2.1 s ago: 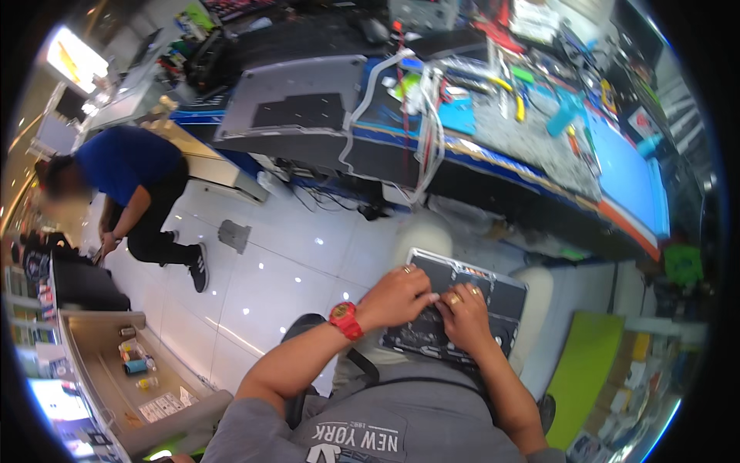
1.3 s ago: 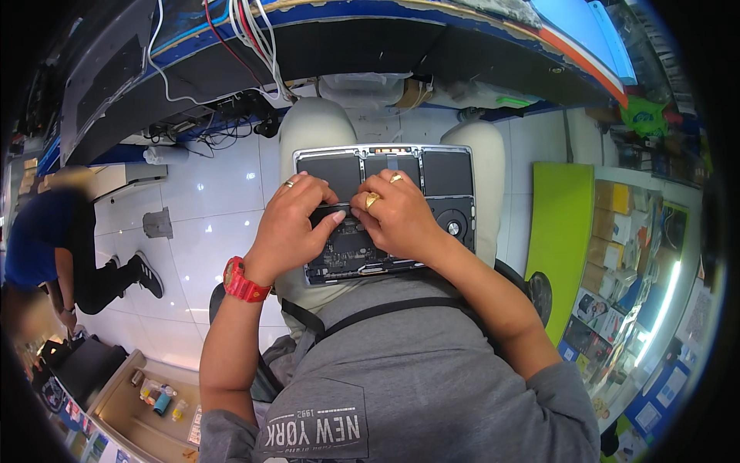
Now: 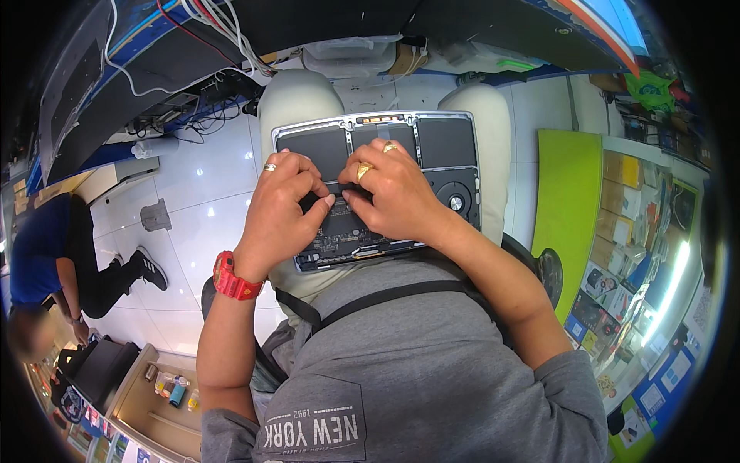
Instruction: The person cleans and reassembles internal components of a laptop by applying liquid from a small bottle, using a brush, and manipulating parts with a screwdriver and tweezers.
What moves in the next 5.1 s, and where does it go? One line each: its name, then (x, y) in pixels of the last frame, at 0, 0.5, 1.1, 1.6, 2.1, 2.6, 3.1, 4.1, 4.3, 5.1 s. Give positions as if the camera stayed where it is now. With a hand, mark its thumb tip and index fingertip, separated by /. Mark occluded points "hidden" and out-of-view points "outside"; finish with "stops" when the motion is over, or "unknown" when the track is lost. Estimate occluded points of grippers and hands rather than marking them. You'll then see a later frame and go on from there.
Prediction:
right hand: (351, 193)/(347, 185) (349, 193)/(347, 187) (347, 201)/(345, 186) (349, 198)/(347, 186) (345, 202)/(346, 187) (347, 200)/(345, 187) (343, 198)/(343, 189) (362, 202)/(360, 196) (362, 204)/(356, 197) (355, 211)/(346, 203)

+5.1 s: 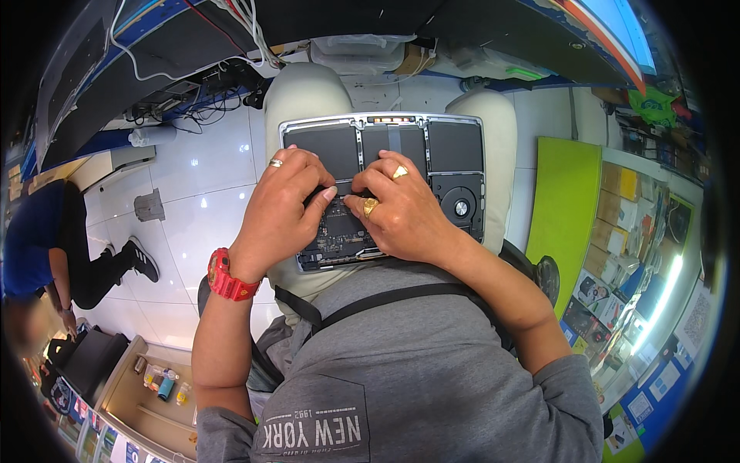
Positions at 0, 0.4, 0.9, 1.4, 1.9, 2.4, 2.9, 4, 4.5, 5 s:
curved metal tweezers: hidden hidden hidden hidden outside outside outside (416, 150) (378, 202) (377, 204)
left hand: (328, 191)/(325, 186) (329, 192)/(325, 187) (328, 193)/(325, 188) (328, 198)/(326, 188) (342, 208)/(340, 196) (343, 208)/(342, 197) (342, 207)/(341, 195) (324, 189)/(327, 180) (326, 187)/(329, 177) unknown
right hand: (360, 211)/(351, 202) (358, 210)/(349, 203) (356, 211)/(352, 201) (360, 211)/(358, 199) (376, 82)/(385, 75) outside outside (431, 168)/(413, 156) (396, 215)/(386, 198) (397, 216)/(387, 198)

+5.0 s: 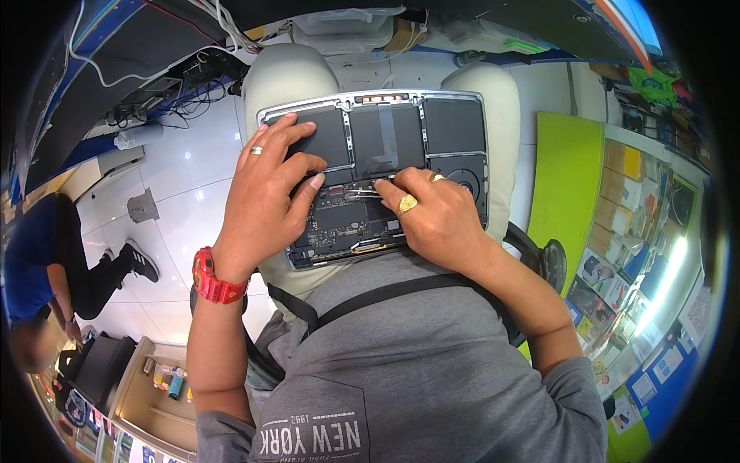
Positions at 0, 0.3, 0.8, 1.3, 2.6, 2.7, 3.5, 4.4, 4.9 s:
curved metal tweezers: (371, 192) (371, 191) (372, 190) (370, 190) (368, 188) (369, 188) (369, 189) (355, 187) (355, 188)

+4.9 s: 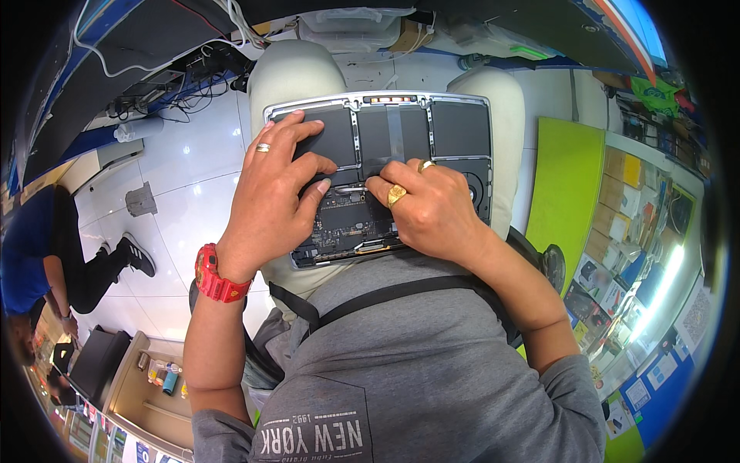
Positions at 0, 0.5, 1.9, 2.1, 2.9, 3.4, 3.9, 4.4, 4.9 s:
curved metal tweezers: (361, 188) (362, 186) (373, 192) (373, 192) (377, 185) (376, 186) (376, 186) (378, 185) (385, 183)
left hand: (317, 185)/(325, 172) (318, 185)/(326, 172) (324, 192)/(330, 179) (315, 203)/(336, 189) (321, 211)/(332, 190) (312, 218)/(334, 191) (312, 219)/(339, 189) (311, 218)/(337, 189) (317, 215)/(334, 190)
right hand: (397, 200)/(375, 186) (394, 195)/(374, 184) (402, 211)/(387, 189) (404, 213)/(384, 189) (396, 196)/(390, 180) (406, 203)/(389, 184) (406, 202)/(390, 183) (402, 198)/(391, 183) (401, 193)/(397, 179)

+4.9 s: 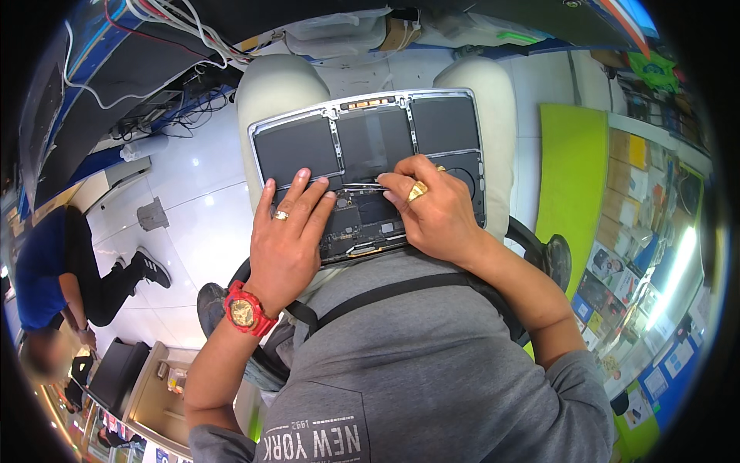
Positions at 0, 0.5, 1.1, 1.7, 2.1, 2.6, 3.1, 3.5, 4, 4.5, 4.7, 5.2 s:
curved metal tweezers: (372, 186) (376, 185) (371, 190) (359, 193) (359, 196) (358, 197) (360, 196) (353, 196) (346, 195) (348, 195) (358, 186) (369, 183)
left hand: (311, 222)/(325, 197) (310, 221)/(319, 197) (303, 230)/(326, 199) (312, 212)/(317, 197) (316, 210)/(320, 199) (316, 213)/(322, 200) (316, 211)/(322, 201) (326, 234)/(328, 207) stops
right hand: (390, 194)/(384, 181) (391, 196)/(386, 180) (390, 198)/(381, 184) (395, 208)/(371, 190) (388, 209)/(374, 192) (386, 212)/(376, 196) (389, 209)/(377, 195) (387, 206)/(366, 191) (380, 202)/(360, 191) (380, 201)/(361, 190) (385, 198)/(369, 183) (389, 190)/(380, 179)

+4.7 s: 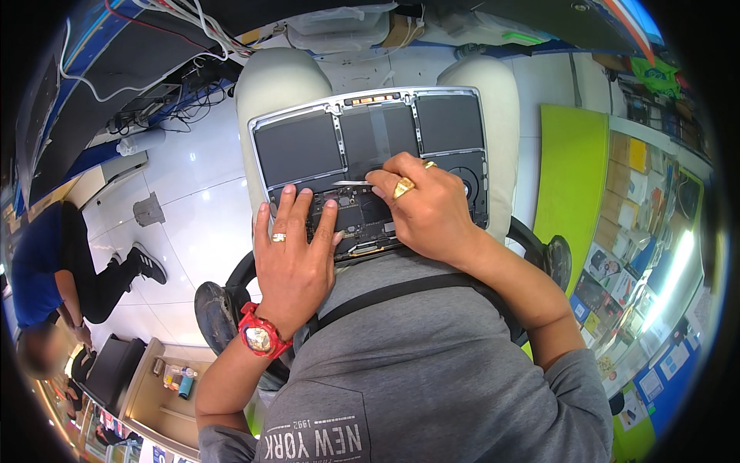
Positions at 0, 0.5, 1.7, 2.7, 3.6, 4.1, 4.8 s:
curved metal tweezers: (361, 183) (372, 180) (426, 161) (455, 147) hidden hidden hidden
left hand: (328, 236)/(330, 204) (328, 234)/(328, 199) (334, 233)/(325, 198) (371, 220)/(377, 188) (379, 218)/(385, 185) (368, 230)/(371, 198) (345, 197)/(345, 178)
right hand: (388, 196)/(373, 180) (392, 188)/(384, 177) (438, 174)/(435, 163) (466, 161)/(464, 144) unknown

